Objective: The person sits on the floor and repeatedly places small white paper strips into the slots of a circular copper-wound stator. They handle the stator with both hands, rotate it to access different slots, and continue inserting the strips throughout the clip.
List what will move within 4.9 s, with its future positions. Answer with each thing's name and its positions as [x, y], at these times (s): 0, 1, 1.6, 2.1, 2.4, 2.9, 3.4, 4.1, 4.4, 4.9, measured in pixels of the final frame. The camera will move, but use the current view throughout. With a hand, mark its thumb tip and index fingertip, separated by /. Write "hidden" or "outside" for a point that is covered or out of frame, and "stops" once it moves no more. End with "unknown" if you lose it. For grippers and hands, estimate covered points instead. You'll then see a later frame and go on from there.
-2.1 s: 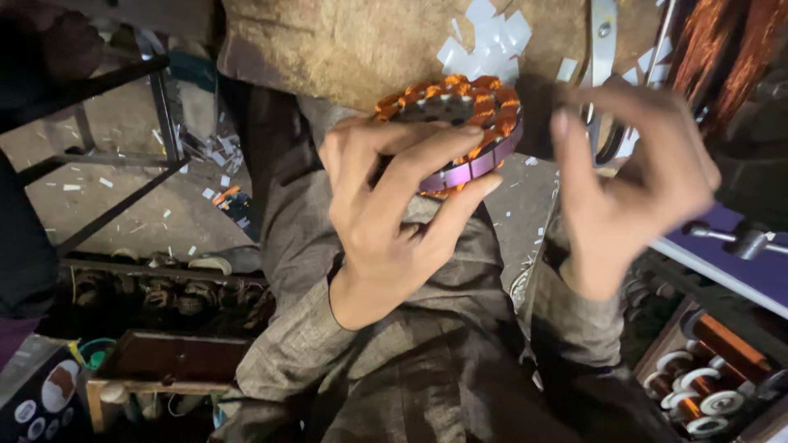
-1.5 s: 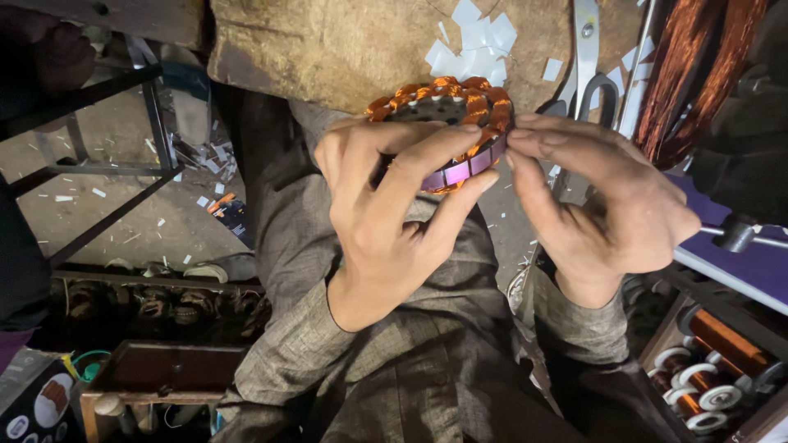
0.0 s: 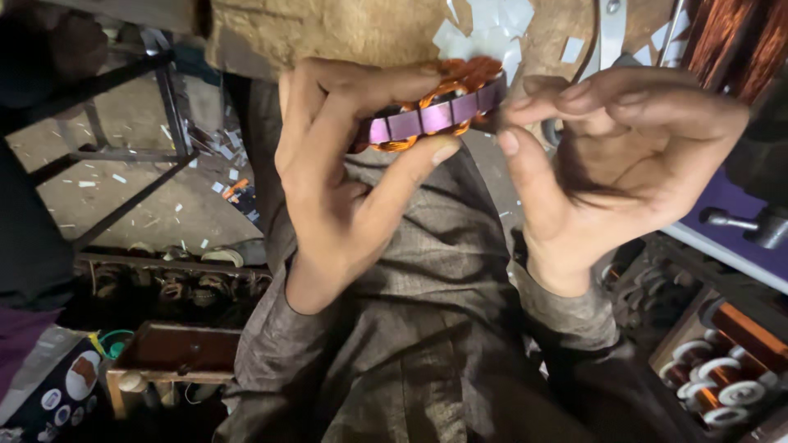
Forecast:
copper-wound stator with purple rim: [428, 108] [419, 99] [425, 103] [434, 109] [436, 114] [437, 108] [433, 111] [445, 113] [436, 112] [399, 112]
left hand: [456, 143]/[418, 89] [458, 114]/[413, 84] [465, 120]/[415, 83] [470, 131]/[421, 91] [472, 139]/[421, 91] [481, 135]/[429, 90] [482, 138]/[432, 94] [487, 141]/[436, 96] [474, 144]/[423, 96] [412, 142]/[364, 85]
right hand: [513, 131]/[628, 108] [458, 90]/[481, 106] [488, 100]/[583, 89] [488, 125]/[568, 101] [498, 121]/[603, 101] [504, 116]/[592, 105] [506, 115]/[616, 103] [502, 123]/[585, 128] [491, 128]/[589, 98] [452, 140]/[547, 93]

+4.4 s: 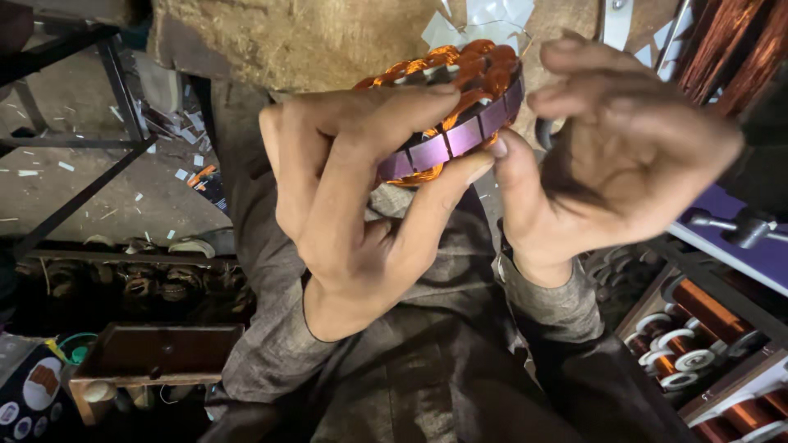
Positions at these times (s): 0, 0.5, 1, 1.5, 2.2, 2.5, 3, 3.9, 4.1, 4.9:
copper-wound stator with purple rim: [441, 113] [397, 114] [408, 132] [418, 123] [418, 115] [413, 120] [419, 128] [411, 118] [404, 120] [403, 125]
left hand: [484, 153]/[430, 99] [414, 152]/[357, 82] [423, 170]/[369, 91] [457, 174]/[399, 95] [467, 172]/[405, 100] [457, 161]/[391, 92] [453, 175]/[387, 108] [441, 153]/[371, 97] [440, 155]/[370, 99] [432, 163]/[376, 103]
right hand: [500, 131]/[618, 106] [455, 144]/[573, 98] [471, 170]/[590, 127] [543, 170]/[728, 186] [557, 198]/[666, 159] [561, 196]/[746, 216] [498, 146]/[639, 140] [494, 127]/[618, 127] [506, 118]/[624, 143] [563, 131]/[597, 99]

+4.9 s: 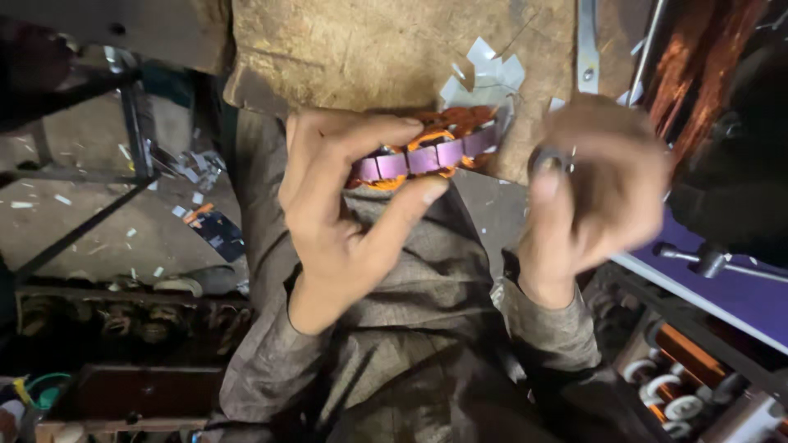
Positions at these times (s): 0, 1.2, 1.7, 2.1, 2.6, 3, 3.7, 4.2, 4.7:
copper-wound stator with purple rim: [422, 150] [424, 135] [410, 144] [410, 142] [420, 146] [403, 143] [426, 145] [438, 139] [424, 167]
small white paper strip: [557, 106] [557, 106] [557, 106] [552, 103] [505, 163] [451, 166] [469, 157] [470, 149] hidden
left hand: [443, 180]/[403, 133] [420, 163]/[397, 127] [414, 171]/[385, 132] [413, 172]/[387, 134] [428, 171]/[398, 135] [418, 169]/[389, 124] [447, 174]/[428, 129] [454, 164]/[436, 122] [468, 228]/[434, 166]
right hand: [540, 156]/[563, 135] [599, 108]/[612, 83] [587, 85]/[601, 80] [553, 106]/[566, 76] [508, 158]/[535, 152] [455, 183]/[470, 171] [476, 168]/[494, 167] [479, 164]/[492, 147] [451, 214]/[482, 162]

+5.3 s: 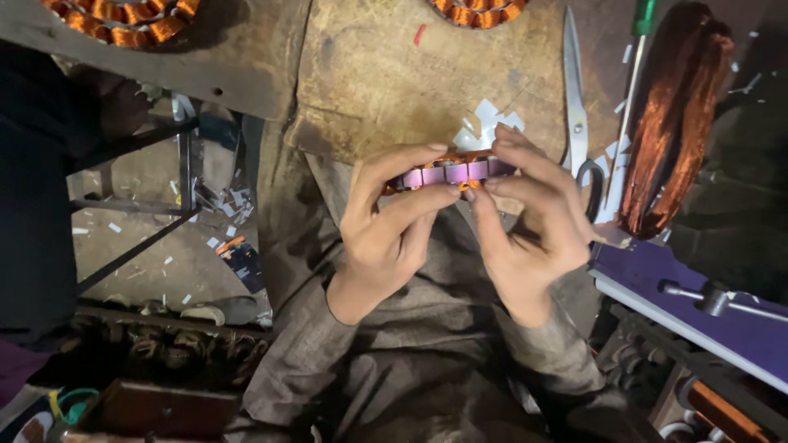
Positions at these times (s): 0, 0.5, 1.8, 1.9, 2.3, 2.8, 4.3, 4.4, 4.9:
copper-wound stator with purple rim: [448, 172] [436, 139] [408, 99] [408, 99] [408, 99] [408, 99] [463, 192] [473, 185] [467, 190]
small white paper strip: hidden hidden [442, 227] [445, 228] [456, 230] [478, 230] [488, 211] [502, 200] hidden
left hand: [442, 193]/[451, 188] [413, 137]/[408, 117] [432, 229]/[428, 220] [436, 232]/[433, 223] [447, 251]/[441, 231] [448, 229]/[416, 186] [472, 216]/[462, 183] [479, 211]/[471, 178] [485, 244]/[463, 177]
right hand: [471, 183]/[499, 180] [519, 173]/[560, 147] [450, 233]/[450, 222] [448, 234]/[448, 224] [455, 232]/[458, 223] [483, 224]/[482, 219] [491, 214]/[505, 216] [490, 196]/[505, 198] [484, 218]/[522, 178]

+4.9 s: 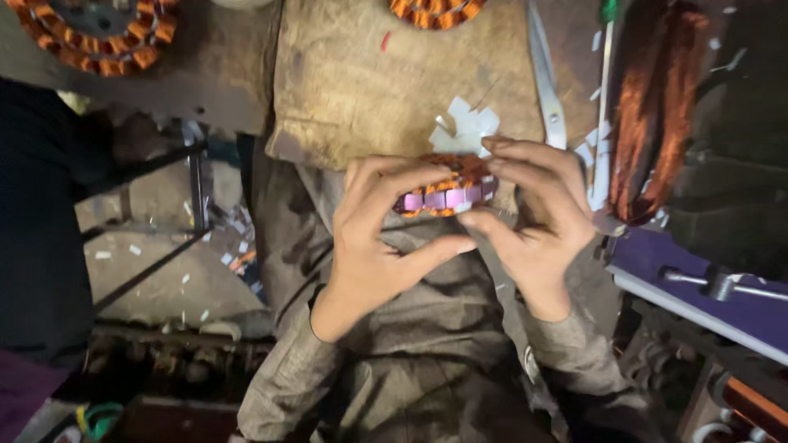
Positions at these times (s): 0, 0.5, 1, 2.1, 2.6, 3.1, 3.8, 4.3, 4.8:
copper-wound stator with purple rim: [443, 188] [437, 203] [438, 176] [438, 181] stops
left hand: [468, 240]/[437, 175] [454, 242]/[419, 192] [442, 197]/[430, 187] [448, 207]/[451, 201] [449, 215]/[455, 209] [449, 221]/[455, 212] [448, 217]/[451, 210] [451, 221]/[454, 214] [439, 209]/[454, 201]
right hand: [464, 214]/[499, 173] [457, 230]/[485, 191] [483, 198]/[533, 194] [490, 203]/[521, 203] [486, 211]/[516, 208] [481, 209]/[511, 212] [472, 218]/[504, 210] [482, 212]/[514, 219] [476, 205]/[475, 207]

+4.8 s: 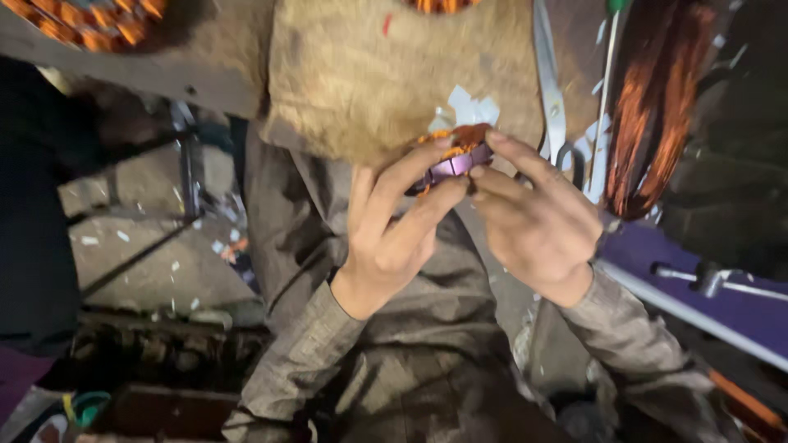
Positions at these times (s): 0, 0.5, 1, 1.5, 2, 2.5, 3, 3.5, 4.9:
copper-wound stator with purple rim: [441, 160] [443, 148] [440, 148] [395, 95] [389, 72] [389, 72] [389, 72] [389, 72] [450, 158]
small white paper strip: hidden hidden hidden hidden [484, 181] [436, 201] [436, 207] [418, 198] [495, 172]
left hand: [440, 187]/[457, 177] [453, 177]/[469, 167] [456, 189]/[471, 176] [380, 78]/[372, 57] [335, 73]/[316, 56] [423, 209]/[417, 195] [419, 216]/[418, 206] [410, 217]/[404, 200] [450, 179]/[440, 145]
right hand: [479, 184]/[478, 184] [487, 167]/[494, 157] [485, 170]/[487, 161] [574, 126]/[583, 121] [484, 188]/[493, 182] [444, 204]/[441, 192] [441, 214]/[446, 205] [433, 201]/[430, 189] [507, 174]/[522, 175]

